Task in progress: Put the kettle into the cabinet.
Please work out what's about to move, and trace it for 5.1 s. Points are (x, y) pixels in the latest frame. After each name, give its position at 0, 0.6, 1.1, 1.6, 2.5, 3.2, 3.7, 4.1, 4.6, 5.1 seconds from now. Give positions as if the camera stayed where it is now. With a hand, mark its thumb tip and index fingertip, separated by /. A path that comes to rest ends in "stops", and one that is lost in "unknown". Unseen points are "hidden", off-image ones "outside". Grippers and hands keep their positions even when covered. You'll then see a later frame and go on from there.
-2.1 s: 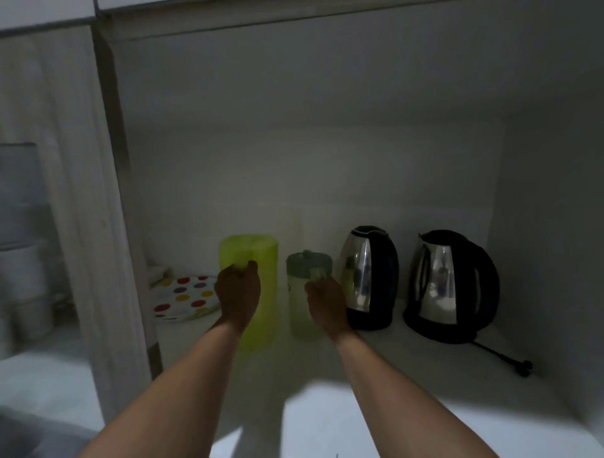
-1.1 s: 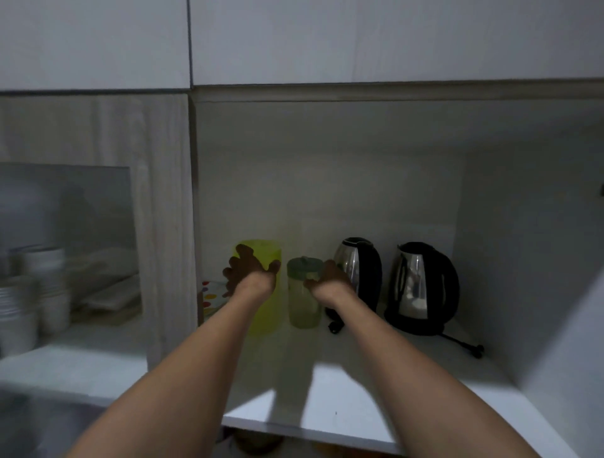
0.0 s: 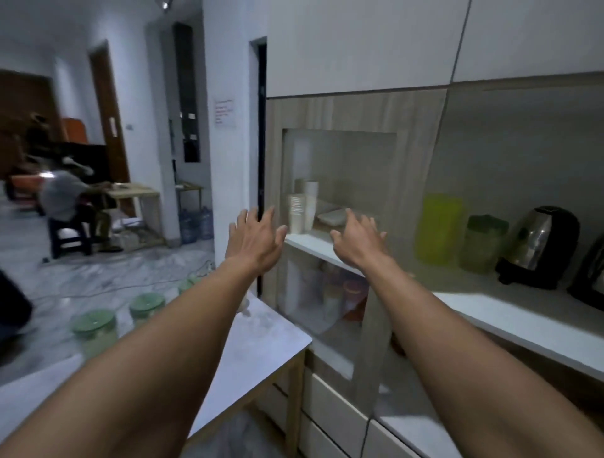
clear pitcher with green lid: (95, 333) (95, 333) (95, 333) (95, 333) (84, 330) (66, 276) (142, 235) (253, 232) (408, 257) (512, 248)
clear pitcher with green lid: (147, 310) (147, 310) (147, 310) (147, 310) (135, 319) (145, 277) (225, 251) (354, 261) (546, 314) outside
left hand: (283, 224)/(269, 206) (62, 254)/(48, 237) (49, 292)/(35, 283) (98, 327)/(78, 328) (86, 327)/(82, 334) (67, 267)/(64, 280) (141, 221)/(146, 236) (262, 215)/(263, 226) (431, 238)/(427, 258) (539, 232)/(531, 244)
right hand: (335, 232)/(351, 212) (135, 254)/(159, 229) (108, 285)/(128, 266) (133, 312)/(144, 294) (132, 316)/(137, 320) (138, 270)/(140, 277) (220, 245)/(220, 251) (356, 248)/(356, 256) (559, 292)/(559, 298) outside

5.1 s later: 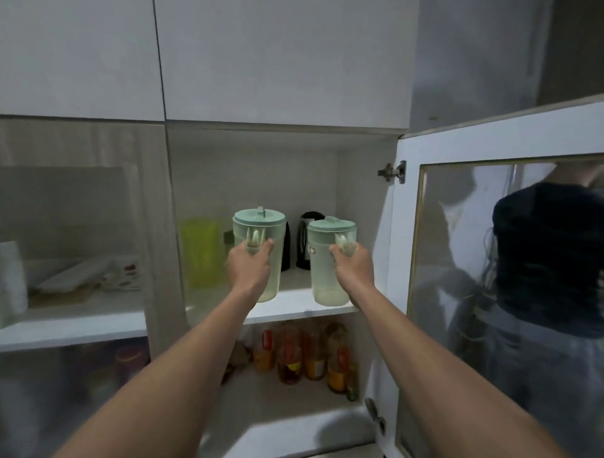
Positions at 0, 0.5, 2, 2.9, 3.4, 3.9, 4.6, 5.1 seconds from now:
clear pitcher with green lid: (260, 254) (288, 248) (305, 252) stops
clear pitcher with green lid: (331, 261) (342, 254) stops
left hand: (271, 237)/(269, 247) (297, 235)/(295, 245) (313, 250)/(294, 254) (237, 240)/(223, 236) (41, 326)/(3, 317) outside outside outside
right hand: (335, 243)/(335, 247) (342, 242)/(342, 245) (331, 253)/(343, 254) (259, 245)/(272, 229) (125, 305)/(145, 270) outside outside outside

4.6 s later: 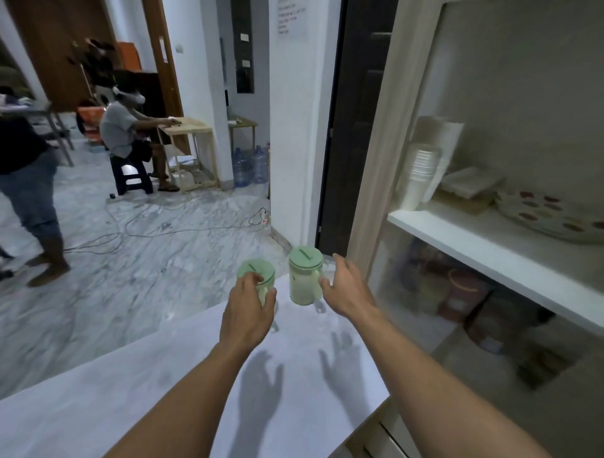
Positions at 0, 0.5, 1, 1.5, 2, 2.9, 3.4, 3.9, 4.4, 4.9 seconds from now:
clear pitcher with green lid: (257, 281) (258, 284) (255, 282) (254, 255) (356, 269) hidden hidden outside outside outside
clear pitcher with green lid: (305, 275) (308, 269) (302, 272) (331, 264) (579, 383) hidden hidden hidden outside outside
left hand: (272, 287)/(261, 281) (286, 296)/(266, 301) (272, 285)/(268, 295) (260, 263)/(257, 270) (380, 286)/(376, 300) unknown
right hand: (323, 276)/(335, 256) (313, 286)/(323, 275) (303, 280)/(311, 281) (329, 266)/(337, 269) (570, 341)/(568, 365) unknown

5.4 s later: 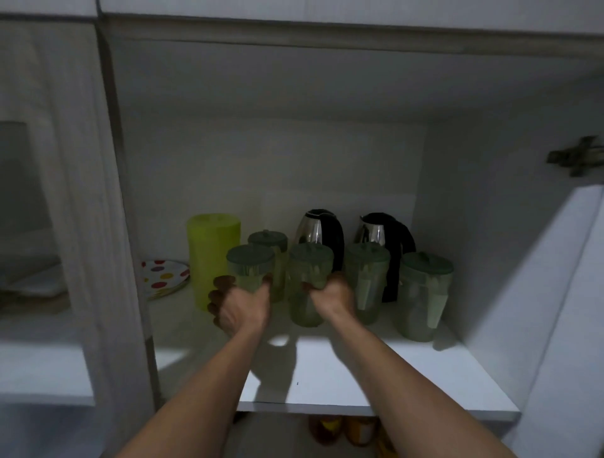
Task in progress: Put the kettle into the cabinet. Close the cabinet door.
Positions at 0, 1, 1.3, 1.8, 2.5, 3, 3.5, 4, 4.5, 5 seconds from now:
wood-framed glass cabinet door: hidden hidden hidden hidden hidden hidden (375, 439) (332, 296) (362, 293) (354, 266)

